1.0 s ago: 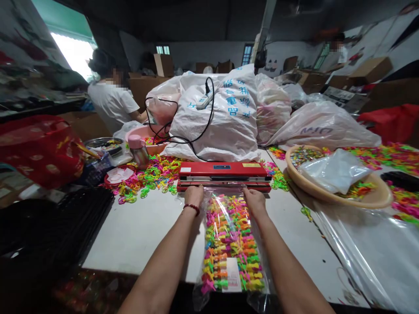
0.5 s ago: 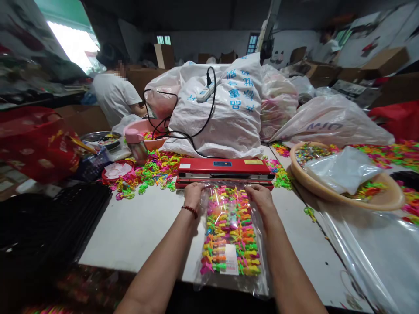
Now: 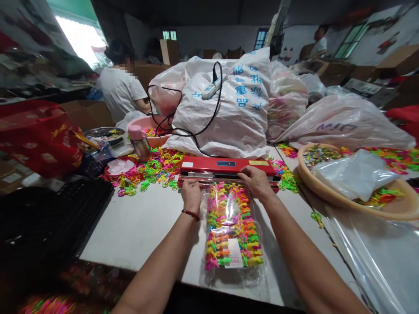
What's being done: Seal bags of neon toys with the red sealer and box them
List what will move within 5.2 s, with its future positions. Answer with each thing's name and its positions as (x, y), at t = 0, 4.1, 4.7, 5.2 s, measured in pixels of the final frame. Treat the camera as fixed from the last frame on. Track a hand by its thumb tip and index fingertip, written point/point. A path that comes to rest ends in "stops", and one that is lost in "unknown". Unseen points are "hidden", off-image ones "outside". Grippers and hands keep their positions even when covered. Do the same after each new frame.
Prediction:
clear bag of neon toys: (232, 227) hidden (346, 290) (346, 290)
right hand: (240, 174)/(241, 176) outside outside/(84, 220) (215, 217)/(211, 214)

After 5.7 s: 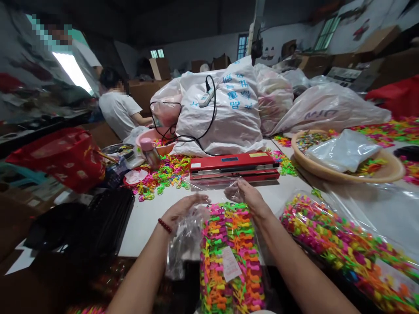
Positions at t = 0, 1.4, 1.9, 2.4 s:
clear bag of neon toys: (229, 257) (237, 234) (244, 224) (240, 218)
right hand: (235, 180)/(236, 184) (243, 181)/(244, 182) (253, 175)/(253, 182) (249, 177)/(252, 180)

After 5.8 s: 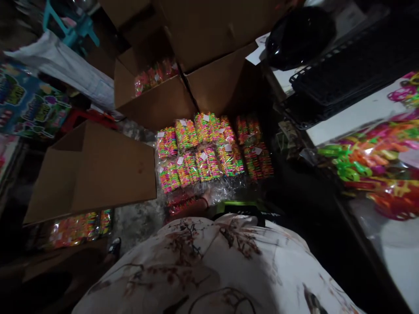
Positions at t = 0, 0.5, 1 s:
clear bag of neon toys: (187, 204) (193, 191) (202, 173)

